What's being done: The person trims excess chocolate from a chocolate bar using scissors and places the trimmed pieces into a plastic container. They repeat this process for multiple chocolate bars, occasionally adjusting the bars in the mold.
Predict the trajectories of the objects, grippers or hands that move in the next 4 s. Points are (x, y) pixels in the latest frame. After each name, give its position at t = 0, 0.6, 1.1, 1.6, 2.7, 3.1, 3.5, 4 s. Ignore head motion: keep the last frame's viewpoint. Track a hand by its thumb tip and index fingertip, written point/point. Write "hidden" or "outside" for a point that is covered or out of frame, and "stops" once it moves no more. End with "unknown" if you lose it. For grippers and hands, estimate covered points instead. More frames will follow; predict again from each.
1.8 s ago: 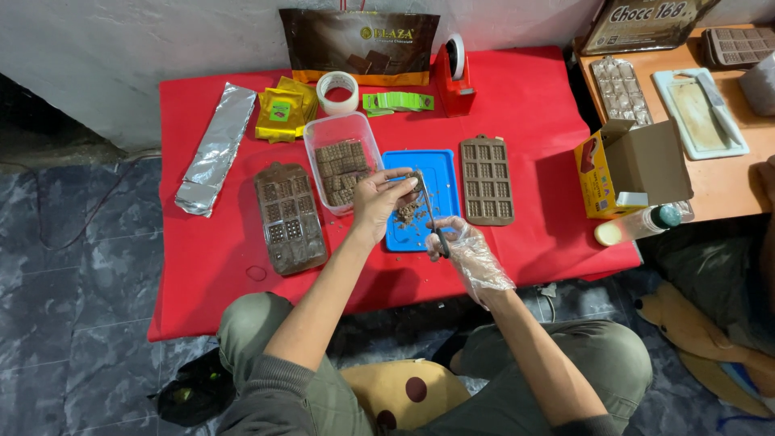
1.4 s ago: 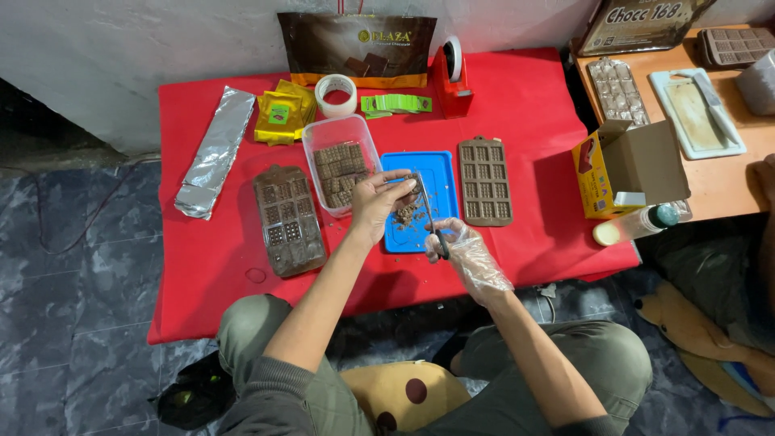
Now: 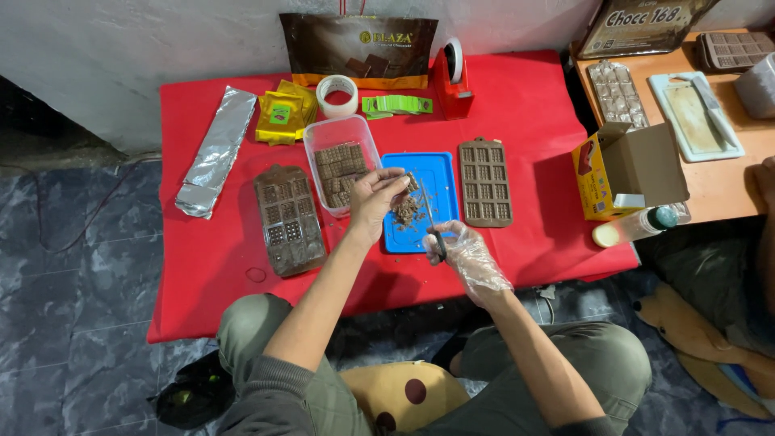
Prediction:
black-handled scissors: (432, 225) (434, 222) (433, 222) (430, 218) hidden hidden hidden (397, 229)
small chocolate bar: (407, 183) (407, 185) (403, 179) (399, 181) (383, 193) (365, 193) (353, 169) hidden
left hand: (410, 178)/(403, 170) (406, 180)/(402, 170) (405, 185)/(396, 176) (404, 189)/(396, 177) (387, 197)/(379, 189) (359, 202)/(356, 190) (279, 189)/(274, 178) (233, 193)/(229, 181)
right hand: (423, 237)/(426, 228) (431, 241)/(434, 227) (441, 242)/(440, 232) (435, 223)/(443, 229) (372, 187)/(388, 176) (356, 191)/(372, 171) (352, 177)/(361, 151) (333, 166)/(340, 140)

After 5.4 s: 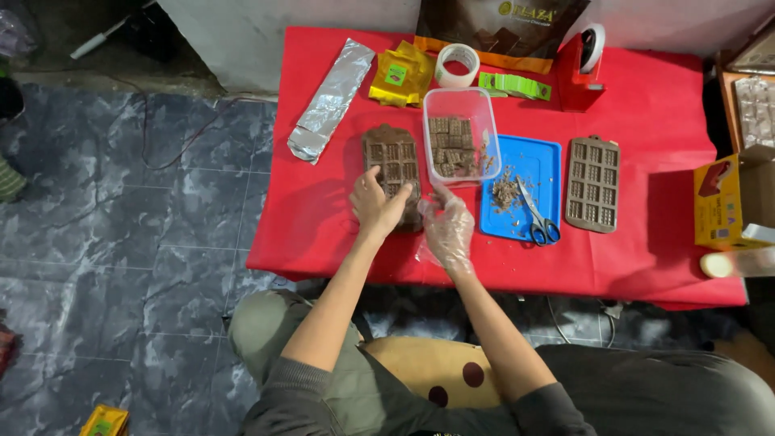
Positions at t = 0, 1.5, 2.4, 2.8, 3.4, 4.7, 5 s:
broken chocolate scrap: hidden hidden hidden hidden hidden (470, 203) (512, 199)
left hand: (408, 188)/(378, 171) (395, 183)/(378, 178) (394, 186)/(373, 178) (396, 183)/(357, 180) (394, 189)/(366, 177) (394, 175)/(357, 171) (399, 174)/(357, 170)
right hand: (425, 201)/(430, 183) (399, 195)/(418, 179) (402, 192)/(413, 181) (402, 192)/(412, 182) (408, 191)/(415, 185) (474, 194)/(471, 191) (505, 190)/(507, 186)

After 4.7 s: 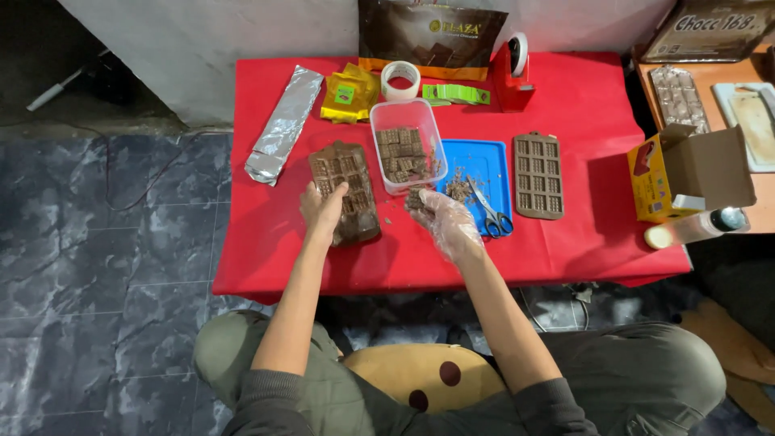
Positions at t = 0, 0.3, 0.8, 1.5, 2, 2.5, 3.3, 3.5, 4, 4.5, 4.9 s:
broken chocolate scrap: (417, 201) (455, 193) (463, 191) (469, 187) stops
left hand: (346, 185)/(313, 185) (350, 183)/(312, 184) (340, 181)/(310, 183) (331, 214)/(326, 211) (333, 211)/(327, 206) (332, 209)/(326, 203) (343, 209)/(337, 206) stops
right hand: (420, 193)/(419, 190) (448, 186)/(452, 182) (466, 188)/(466, 184) (335, 231)/(343, 216) (331, 233)/(345, 213) (333, 231)/(349, 211) (335, 231)/(352, 207) (340, 225)/(355, 203) (354, 219)/(360, 202) (339, 217)/(348, 196) (336, 216)/(342, 204)

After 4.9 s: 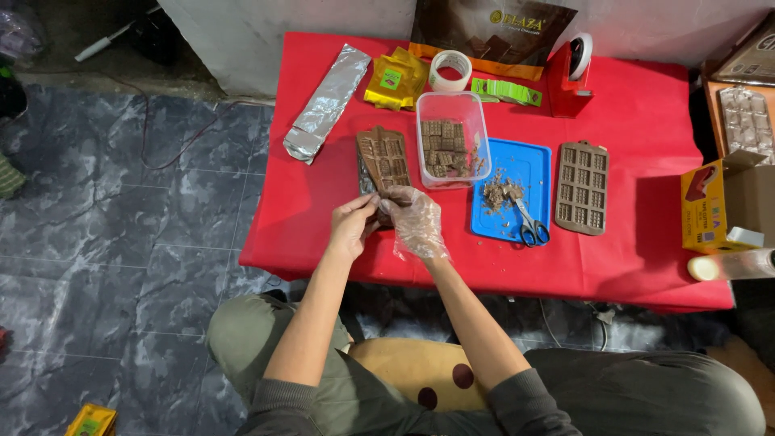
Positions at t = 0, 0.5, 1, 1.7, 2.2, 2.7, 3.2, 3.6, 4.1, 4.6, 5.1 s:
left hand: (380, 197)/(377, 194) (373, 197)/(369, 197) (375, 196)/(367, 195) (379, 199)/(367, 194) (392, 215)/(365, 195) stops
right hand: (373, 203)/(380, 192) (390, 205)/(397, 196) (377, 215)/(377, 200) (431, 204)/(440, 191) (507, 186)/(510, 182) (391, 215)/(392, 193) (391, 216)/(392, 190) (391, 217)/(395, 188) (389, 214)/(393, 184) (386, 211)/(389, 183) (387, 208)/(389, 182)

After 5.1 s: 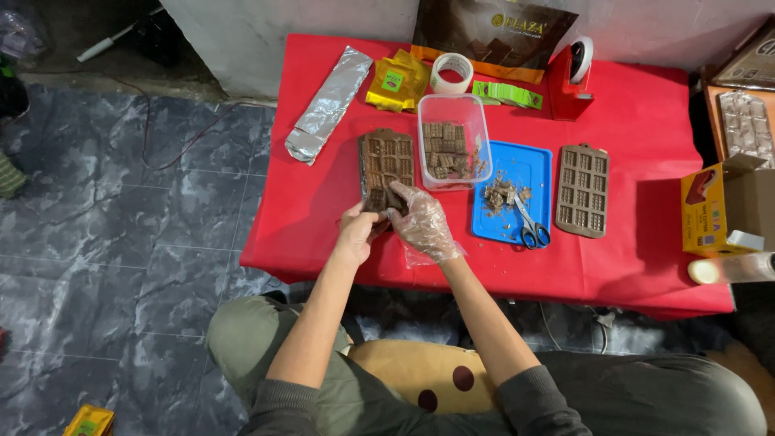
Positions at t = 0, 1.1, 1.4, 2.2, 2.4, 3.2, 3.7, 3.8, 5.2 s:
black-handled scissors: (528, 222) (528, 222) (528, 222) (528, 222) (528, 222) (533, 218) (536, 217) (535, 216) (538, 196)
small chocolate bar: hidden hidden (406, 189) (436, 181) (449, 171) (505, 158) (509, 154) (509, 153) (520, 154)
left hand: (387, 216)/(380, 198) (384, 211)/(381, 199) (381, 208)/(379, 196) (407, 181)/(389, 169) (457, 181)/(445, 169) (515, 154)/(508, 141) (520, 154)/(514, 142) (520, 154)/(514, 142) (528, 148)/(521, 134)
right hand: (388, 208)/(391, 183) (393, 194)/(391, 178) (396, 193)/(398, 177) (438, 182)/(443, 174) (456, 184)/(458, 174) (541, 234)/(533, 227) (543, 237)/(539, 223) (541, 236)/(537, 222) (525, 209)/(531, 198)

